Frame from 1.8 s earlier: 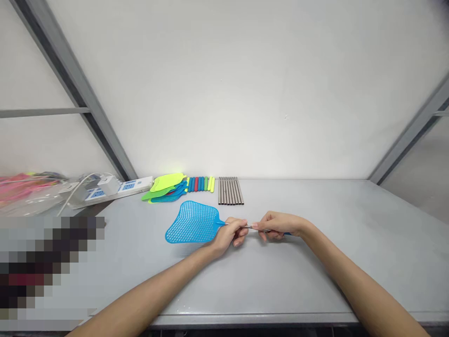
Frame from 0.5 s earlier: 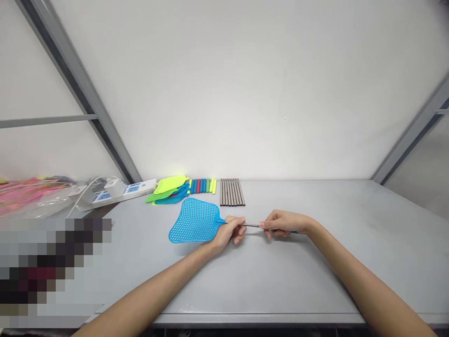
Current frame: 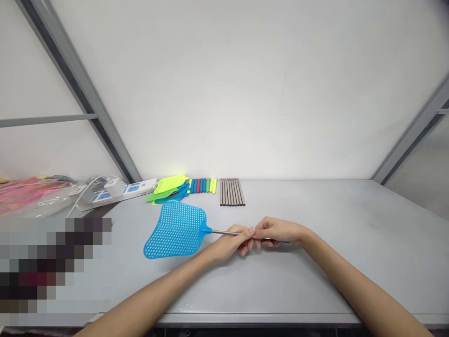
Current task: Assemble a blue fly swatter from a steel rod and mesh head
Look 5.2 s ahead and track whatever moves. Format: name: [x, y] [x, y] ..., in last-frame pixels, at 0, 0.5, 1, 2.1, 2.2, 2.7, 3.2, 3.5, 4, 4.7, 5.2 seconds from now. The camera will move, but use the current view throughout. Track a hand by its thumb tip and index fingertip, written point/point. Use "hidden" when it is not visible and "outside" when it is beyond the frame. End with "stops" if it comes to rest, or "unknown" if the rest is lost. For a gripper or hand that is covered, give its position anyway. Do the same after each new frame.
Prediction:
blue fly swatter with steel rod: [199, 229] [201, 215] [215, 200] [206, 220] [207, 221] [206, 226] [208, 223] [209, 223] [209, 224] [210, 217] [207, 213]
left hand: [254, 228]/[254, 251] [253, 226]/[253, 239] [255, 231]/[247, 251] [254, 236]/[262, 225] [255, 235]/[261, 225] [254, 233]/[264, 225] [253, 234]/[251, 237] [248, 233]/[248, 238] [252, 233]/[251, 237] [247, 228]/[246, 233] [241, 225]/[244, 230]
right hand: [253, 235]/[257, 251] [254, 229]/[255, 240] [258, 219]/[255, 226] [255, 231]/[259, 241] [255, 231]/[259, 241] [254, 230]/[262, 243] [254, 228]/[263, 241] [255, 229]/[256, 240] [257, 229]/[258, 241] [256, 226]/[257, 237] [256, 224]/[257, 235]

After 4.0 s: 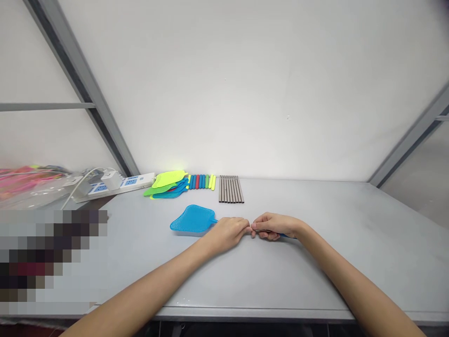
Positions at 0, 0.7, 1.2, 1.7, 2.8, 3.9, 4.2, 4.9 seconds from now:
blue fly swatter with steel rod: [208, 220] [208, 213] [206, 209] [203, 206] [198, 219] [198, 218] [200, 212] [200, 208]
left hand: [250, 230]/[249, 234] [245, 225]/[244, 230] [239, 222]/[242, 227] [238, 218]/[239, 223] [250, 231]/[249, 234] [249, 231]/[248, 235] [250, 228]/[245, 231] [249, 226]/[237, 229]

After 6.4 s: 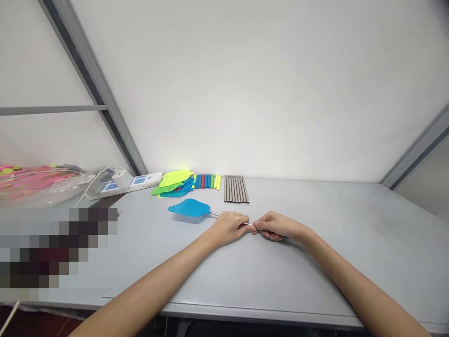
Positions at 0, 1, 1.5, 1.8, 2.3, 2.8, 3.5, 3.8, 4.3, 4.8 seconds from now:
left hand: [254, 228]/[243, 231] [253, 229]/[256, 232] [253, 229]/[256, 231] [254, 228]/[253, 228] [254, 229]/[248, 231] [253, 229]/[250, 227] [253, 228]/[251, 210] [253, 229]/[253, 215] [252, 228]/[252, 221] [253, 227]/[252, 222]
right hand: [257, 224]/[264, 237] [257, 226]/[258, 238] [258, 227]/[265, 240] [259, 223]/[259, 235] [259, 219]/[253, 228] [259, 218]/[254, 230] [259, 218]/[251, 225] stops

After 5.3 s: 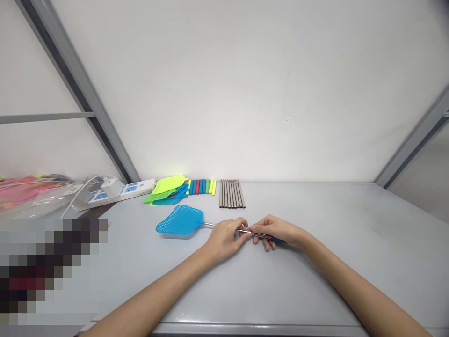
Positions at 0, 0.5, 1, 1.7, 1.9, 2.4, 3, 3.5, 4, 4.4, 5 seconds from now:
blue fly swatter with steel rod: [197, 222] [194, 222] [193, 222] [193, 212] [192, 209] [189, 202] [187, 197] [186, 197] [185, 197] [183, 198] [181, 197]
left hand: [250, 234]/[248, 232] [251, 235]/[249, 238] [253, 237]/[247, 238] [250, 235]/[235, 238] [249, 233]/[232, 235] [244, 230]/[225, 228] [238, 227]/[217, 223] [237, 226]/[217, 222] [238, 223]/[217, 220] [236, 221]/[216, 219] [232, 219]/[214, 218]
right hand: [254, 229]/[255, 243] [253, 233]/[265, 245] [254, 233]/[266, 243] [248, 231]/[259, 239] [247, 229]/[257, 238] [244, 226]/[253, 237] [240, 225]/[243, 237] [242, 224]/[249, 235] [247, 223]/[260, 231] [250, 224]/[245, 232] [252, 224]/[247, 232]

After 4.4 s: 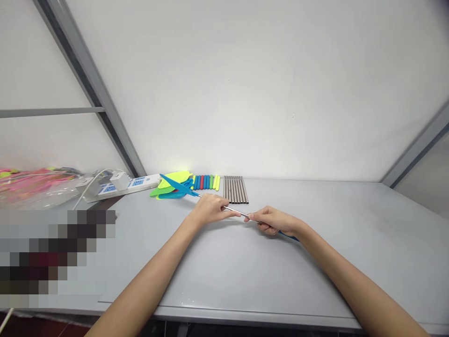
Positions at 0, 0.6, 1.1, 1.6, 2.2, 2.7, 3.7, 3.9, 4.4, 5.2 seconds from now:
blue fly swatter with steel rod: [188, 191] [186, 191] [194, 200] [191, 206] [188, 213] [188, 213] [194, 201] [194, 202] [190, 211] [188, 211]
left hand: [239, 215]/[219, 213] [235, 214]/[217, 212] [240, 217]/[229, 217] [249, 225]/[249, 227] [248, 227]/[247, 228] [249, 228]/[246, 229] [244, 216]/[233, 220] [236, 209]/[228, 217] [248, 221]/[245, 225] [245, 227]/[244, 232]
right hand: [252, 218]/[247, 226] [255, 218]/[250, 226] [257, 221]/[255, 229] [255, 225]/[258, 235] [252, 226]/[252, 230] [251, 227]/[252, 230] [253, 221]/[254, 228] [253, 222]/[253, 228] [252, 224]/[255, 232] [253, 225]/[261, 237]

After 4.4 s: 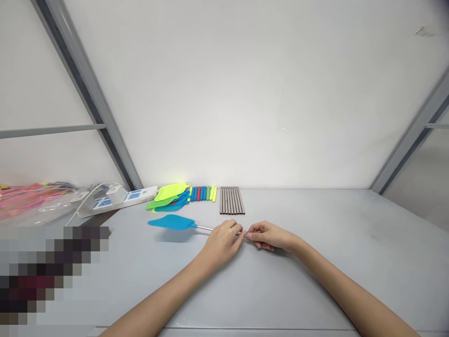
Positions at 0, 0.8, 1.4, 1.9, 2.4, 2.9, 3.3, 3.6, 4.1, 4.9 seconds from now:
blue fly swatter with steel rod: [188, 224] [186, 224] [186, 216] [184, 217] [182, 217] [182, 218] [181, 217] [179, 217] [178, 219] [178, 228]
left hand: [244, 232]/[242, 236] [242, 239]/[241, 243] [241, 234]/[234, 240] [238, 234]/[230, 240] [234, 231]/[228, 238] [232, 231]/[226, 238] [232, 232]/[225, 238] [233, 232]/[226, 236] [234, 231]/[237, 231] [247, 244]/[246, 249]
right hand: [249, 236]/[252, 243] [249, 236]/[258, 248] [247, 233]/[258, 244] [249, 234]/[260, 245] [251, 233]/[262, 244] [253, 234]/[264, 244] [253, 236]/[262, 246] [258, 236]/[261, 247] [260, 234]/[262, 245] [253, 242]/[254, 253]

